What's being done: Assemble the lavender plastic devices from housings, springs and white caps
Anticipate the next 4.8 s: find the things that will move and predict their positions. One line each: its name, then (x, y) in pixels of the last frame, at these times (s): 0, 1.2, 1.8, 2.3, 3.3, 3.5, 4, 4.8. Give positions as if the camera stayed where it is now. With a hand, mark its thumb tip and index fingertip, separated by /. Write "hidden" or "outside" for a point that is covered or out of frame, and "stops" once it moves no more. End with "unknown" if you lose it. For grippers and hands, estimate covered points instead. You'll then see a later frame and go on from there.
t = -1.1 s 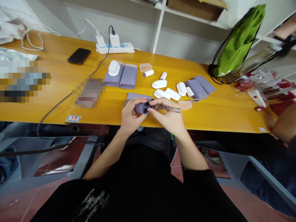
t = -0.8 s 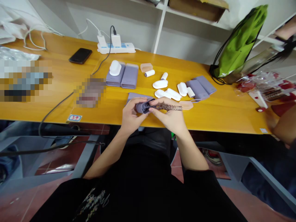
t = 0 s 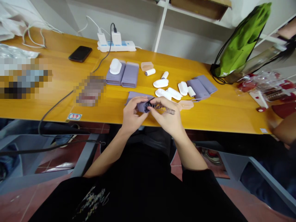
lavender end cap with spring: (142, 107) (141, 108) (146, 105) (149, 100) (188, 94) (185, 95) (173, 99) (166, 99)
lavender slotted housing: (138, 96) (138, 96) (138, 96) (139, 96) (140, 97) (141, 99) (147, 103) (147, 103)
left hand: (148, 110)/(148, 100) (147, 111)/(146, 102) (150, 110)/(145, 100) (154, 104)/(147, 93) (139, 108)/(138, 89) (141, 109)/(140, 91) (146, 113)/(145, 94) (147, 114)/(146, 94)
right hand: (150, 106)/(149, 104) (148, 107)/(149, 105) (153, 110)/(153, 98) (156, 106)/(156, 92) (189, 87)/(189, 85) (184, 88)/(184, 85) (170, 94)/(168, 89) (167, 93)/(162, 90)

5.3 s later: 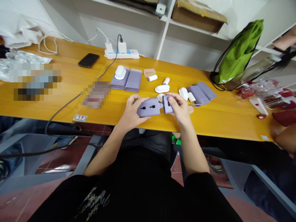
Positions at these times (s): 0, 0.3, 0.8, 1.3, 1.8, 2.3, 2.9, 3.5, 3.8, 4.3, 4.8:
lavender end cap with spring: (167, 104) (165, 105) (166, 105) (165, 105) (165, 105) (161, 104) (160, 104) (164, 110) (163, 109) (164, 111) (162, 108)
right hand: (167, 97)/(164, 96) (163, 99)/(162, 97) (166, 96)/(163, 96) (156, 106)/(161, 97) (156, 107)/(161, 97) (154, 106)/(156, 95) (152, 106)/(155, 92) (162, 111)/(160, 99) (161, 113)/(164, 101) (162, 114)/(164, 103) (162, 111)/(162, 100)

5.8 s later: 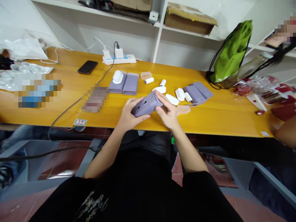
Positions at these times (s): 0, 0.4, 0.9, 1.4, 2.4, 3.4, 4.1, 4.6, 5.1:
lavender end cap with spring: (157, 99) (140, 85) (114, 98) (117, 99) (126, 100) hidden hidden hidden hidden
lavender slotted housing: (144, 106) (140, 104) (133, 101) (134, 102) (143, 99) stops
small white roller: (163, 83) (163, 83) (163, 83) (163, 83) (160, 97) (153, 90) (152, 94) (153, 94) (149, 91)
left hand: (151, 117)/(144, 98) (139, 99)/(134, 87) (133, 102)/(125, 92) (124, 97)/(127, 95) (143, 108)/(123, 95) (144, 109)/(141, 90) stops
right hand: (155, 108)/(153, 93) (163, 104)/(168, 84) (172, 95)/(172, 88) (167, 83)/(171, 80) (159, 90)/(159, 92) (148, 88)/(148, 87) (148, 94)/(147, 92) (150, 94)/(148, 95) (147, 93)/(152, 100)

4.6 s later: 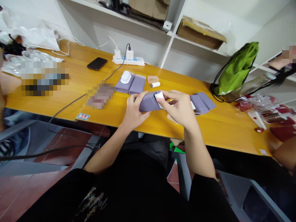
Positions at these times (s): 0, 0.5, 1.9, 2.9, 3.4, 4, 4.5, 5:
lavender slotted housing: (149, 102) (147, 101) (150, 101) (149, 103) (152, 109) (152, 111) (155, 112) (155, 112)
small white roller: (160, 98) (157, 95) (157, 96) (157, 99) (160, 108) (161, 110) (163, 109) (162, 108)
translucent pink cover: (172, 118) (172, 118) (172, 118) (172, 118) (178, 113) (172, 109) (166, 109) (165, 109)
left hand: (148, 111)/(147, 92) (148, 110)/(146, 91) (155, 110)/(154, 91) (155, 116)/(155, 93) (153, 120)/(153, 100) (153, 121)/(154, 102) (155, 121)/(156, 103) (156, 121)/(155, 102)
right hand: (157, 98)/(155, 98) (155, 97)/(159, 104) (156, 90)/(158, 94) (176, 112)/(176, 100) (173, 116)/(175, 105) (172, 110)/(177, 108) (162, 112)/(164, 103) (162, 111)/(163, 102)

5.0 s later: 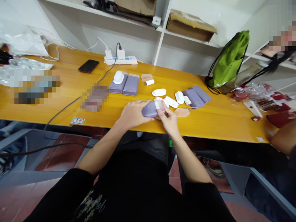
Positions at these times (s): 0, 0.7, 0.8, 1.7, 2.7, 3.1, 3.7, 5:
lavender end cap with spring: hidden hidden hidden (141, 108) (149, 109) stops
translucent pink cover: (160, 106) (160, 107) (160, 109) (166, 116) (177, 112) stops
lavender device with pink cover: (131, 85) (131, 85) (131, 85) (133, 86) (132, 98) (129, 103) (135, 104) (136, 105)
white oval cap: (161, 102) (161, 102) (161, 102) (161, 102) (162, 97) (159, 97) (159, 93) (132, 99)
left hand: (152, 119)/(150, 100) (155, 117)/(153, 103) (155, 118)/(153, 105) (137, 100)/(138, 96) (124, 93)/(126, 90) (115, 90)/(120, 99) (129, 114)/(129, 99) (132, 112)/(130, 96)
right hand: (157, 108)/(158, 100) (151, 117)/(155, 102) (151, 120)/(156, 104) (163, 109)/(166, 112) (169, 101)/(161, 100) (163, 101)/(160, 101) (161, 96)/(158, 94) (139, 99)/(134, 98)

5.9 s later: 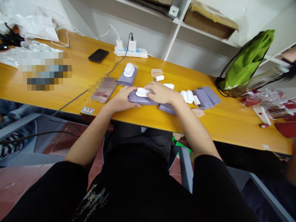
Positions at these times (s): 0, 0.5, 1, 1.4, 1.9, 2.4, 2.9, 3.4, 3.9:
left hand: (140, 107)/(139, 90) (141, 105)/(138, 92) (142, 103)/(138, 94) (142, 101)/(138, 94) (141, 107)/(137, 92) (141, 106)/(136, 92) stops
right hand: (146, 94)/(143, 94) (143, 92)/(144, 93) (141, 92)/(144, 94) (141, 92)/(145, 94) (140, 97)/(138, 94) (141, 97)/(137, 90) (146, 100)/(146, 94) (145, 98)/(145, 95) (145, 98)/(145, 93)

